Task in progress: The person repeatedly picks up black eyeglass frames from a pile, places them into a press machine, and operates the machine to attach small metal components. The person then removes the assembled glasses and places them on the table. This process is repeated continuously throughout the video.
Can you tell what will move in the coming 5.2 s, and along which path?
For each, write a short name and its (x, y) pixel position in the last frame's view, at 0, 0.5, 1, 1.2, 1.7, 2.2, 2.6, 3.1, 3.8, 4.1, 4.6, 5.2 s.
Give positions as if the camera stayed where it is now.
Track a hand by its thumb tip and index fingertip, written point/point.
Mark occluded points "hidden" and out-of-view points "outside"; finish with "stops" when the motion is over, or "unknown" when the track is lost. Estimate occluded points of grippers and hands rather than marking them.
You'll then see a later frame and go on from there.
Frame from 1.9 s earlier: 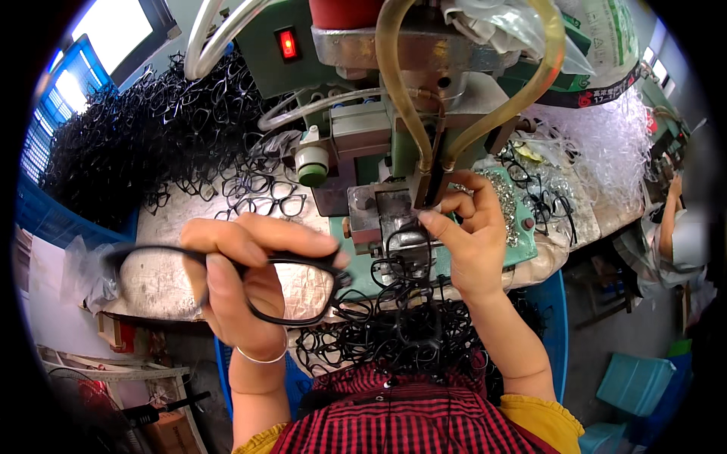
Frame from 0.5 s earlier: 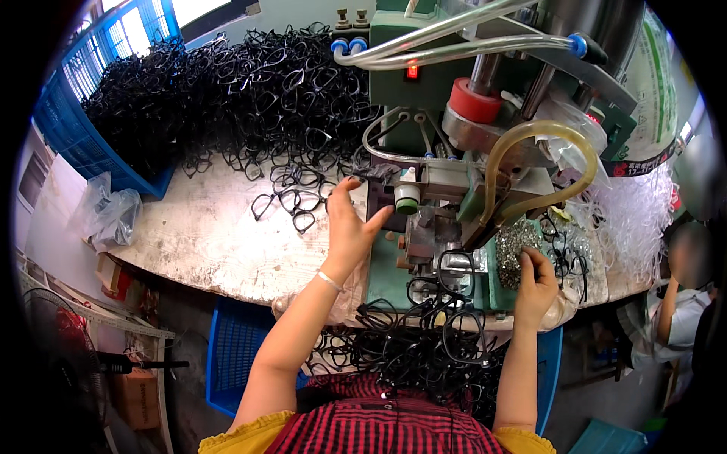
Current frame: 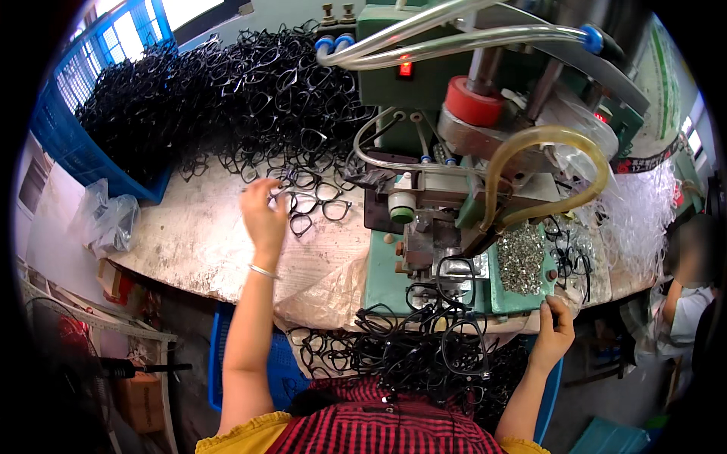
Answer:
black eyeglass frame: (273, 197) (264, 209) (349, 206) (463, 315) (466, 309) (459, 312) (459, 312) (459, 312) hidden hidden hidden hidden
black eyeglass frame: hidden hidden hidden (288, 191) (288, 191) (288, 191) (286, 191) (295, 234) (428, 294) (460, 313) stops
left hand: (284, 193)/(276, 183) (262, 215)/(261, 217) (358, 221)/(374, 197) (444, 322)/(459, 315) (451, 324)/(471, 317) (380, 203)/(368, 190) (303, 226)/(306, 213) (304, 225)/(300, 219) (424, 276)/(431, 289) (474, 296)/(477, 315) (471, 297)/(480, 321) (388, 424)/(402, 441)
right hand: (544, 305)/(546, 298) (479, 249)/(501, 224) (471, 268)/(493, 222) (518, 274)/(527, 258) (540, 256)/(538, 248) (525, 250)/(526, 243) (544, 287)/(547, 280) (482, 242)/(499, 221) (491, 286)/(504, 250) (521, 267)/(527, 264) (537, 257)/(536, 255) (517, 264)/(520, 256)

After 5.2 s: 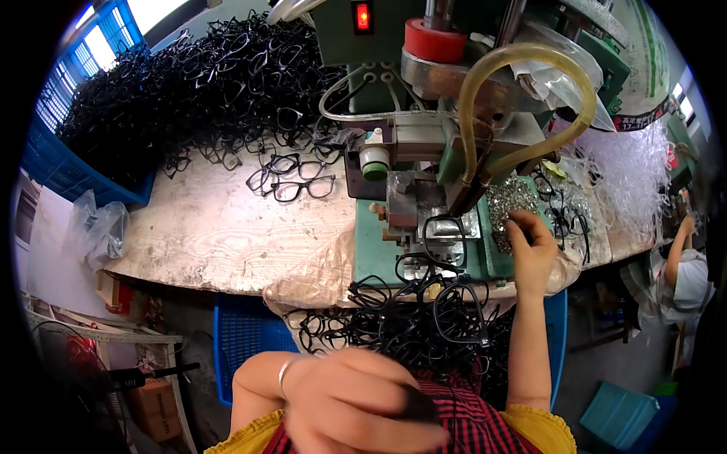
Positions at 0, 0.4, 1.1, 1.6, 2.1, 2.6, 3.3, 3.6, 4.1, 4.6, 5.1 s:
black eyeglass frame: (304, 188) (302, 205) (330, 145) (455, 284) (452, 281) (448, 279) (448, 279) (448, 279) hidden hidden hidden
black eyeglass frame: hidden hidden hidden hidden hidden hidden (254, 228) (261, 230) (258, 235) (458, 280) (461, 283)
left hand: (376, 408)/(390, 428) (300, 211)/(301, 196) (341, 159)/(364, 125) (452, 293)/(470, 282) (446, 295)/(465, 284) (240, 194)/(251, 186) (266, 209)/(272, 200) (245, 224)/(250, 214) (259, 235)/(257, 237) (443, 291)/(460, 287) (442, 294)/(467, 286)
right hand: (513, 226)/(516, 218) (529, 270)/(533, 262) (459, 207)/(481, 171) (518, 234)/(524, 227) (524, 211)/(524, 204) (514, 213)/(514, 204) (488, 210)/(494, 191) (468, 211)/(489, 176) (473, 247)/(492, 192) (516, 240)/(520, 239) (526, 222)/(527, 218)

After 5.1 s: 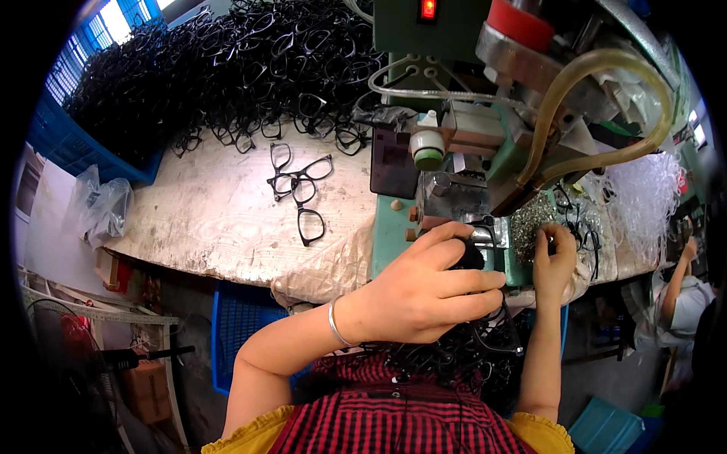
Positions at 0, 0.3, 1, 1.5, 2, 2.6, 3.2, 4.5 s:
black eyeglass frame: (307, 209) (307, 209) (308, 237) (307, 244) (356, 183) (482, 285) (479, 281) hidden
black eyeglass frame: (301, 176) (301, 176) (301, 176) (301, 176) (301, 176) (301, 176) (301, 176) (339, 261)
left hand: (468, 304)/(495, 298) (414, 284)/(434, 270) (304, 230)/(303, 233) (308, 247)/(309, 240) (433, 190)/(445, 178) (476, 305)/(497, 293) (384, 169)/(368, 152) (386, 261)/(401, 245)
right hand: (544, 235)/(545, 230) (547, 240)/(548, 235) (552, 265)/(555, 258) (504, 222)/(517, 206) (493, 241)/(518, 198) (544, 232)/(549, 234) (544, 242)/(547, 233) (496, 219)/(521, 187)

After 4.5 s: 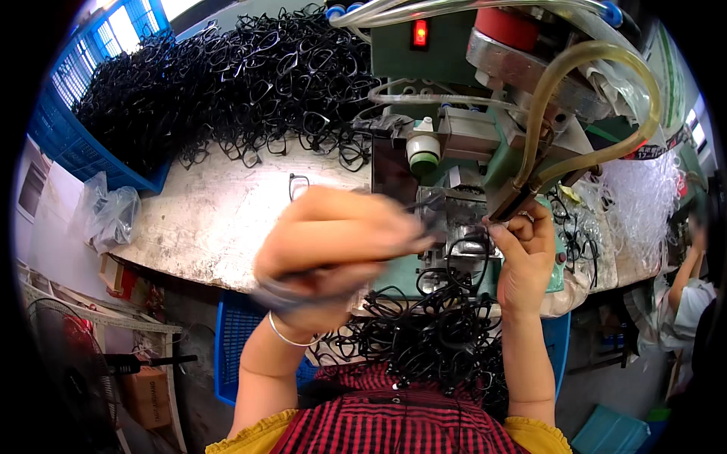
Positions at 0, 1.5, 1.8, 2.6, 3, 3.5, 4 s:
black eyeglass frame: (346, 261) (477, 292) (477, 292) (477, 292) hidden hidden hidden
black eyeglass frame: (299, 191) (299, 191) (299, 191) (325, 199) (379, 143) (477, 293) (482, 298)
left hand: (387, 260)/(400, 247) (449, 421)/(457, 411) (362, 258)/(362, 244) (308, 204)/(315, 192) (361, 154)/(382, 129) (471, 307)/(487, 298) (468, 309)/(485, 298)
right hand: (493, 229)/(516, 198) (534, 238)/(535, 236) (536, 234)/(539, 227) (491, 228)/(509, 210) (488, 228)/(504, 202) (530, 252)/(536, 243) (553, 241)/(552, 237)

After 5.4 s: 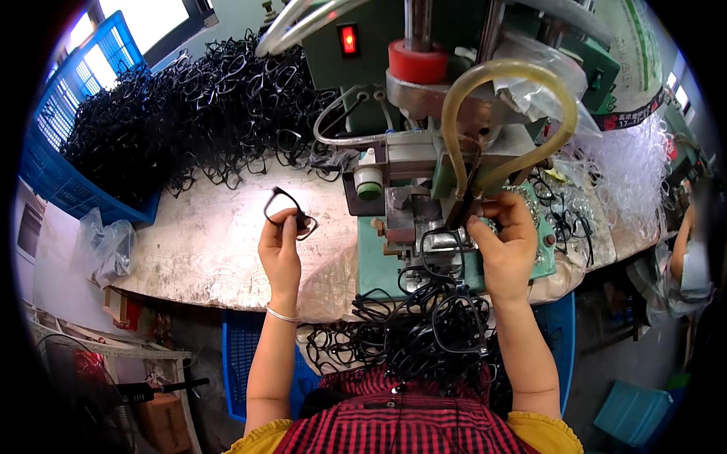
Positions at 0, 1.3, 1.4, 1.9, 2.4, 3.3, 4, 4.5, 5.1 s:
black eyeglass frame: (290, 215) (459, 285) (460, 288) (464, 287) (464, 287) hidden hidden hidden hidden
left hand: (290, 219)/(294, 208) (443, 303)/(463, 292) (439, 305)/(463, 296) (348, 175)/(337, 166) (355, 218)/(349, 196) (364, 196)/(355, 190) (342, 154)/(341, 144) (331, 162)/(334, 151) (365, 203)/(351, 176)
right hand: (470, 221)/(481, 199) (535, 222)/(533, 221) (533, 221)/(533, 218) (520, 230)/(522, 221) (534, 252)/(536, 243) (524, 235)/(525, 227) stops

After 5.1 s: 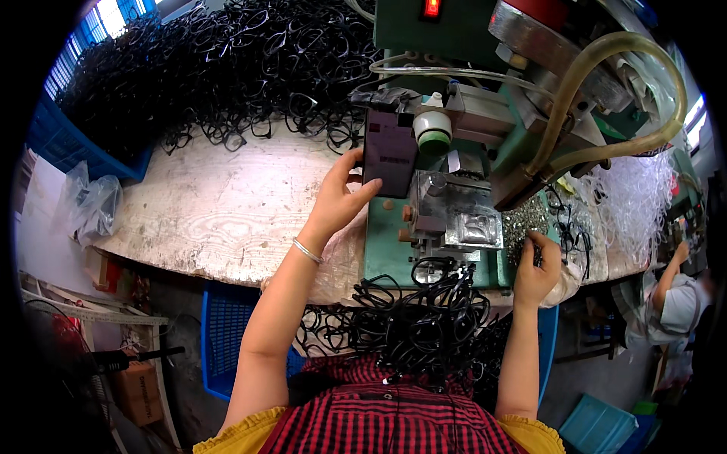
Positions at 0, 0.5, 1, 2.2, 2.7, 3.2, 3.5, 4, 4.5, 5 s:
left hand: (381, 181)/(368, 151) (379, 194)/(372, 166) (373, 199)/(371, 169) stops

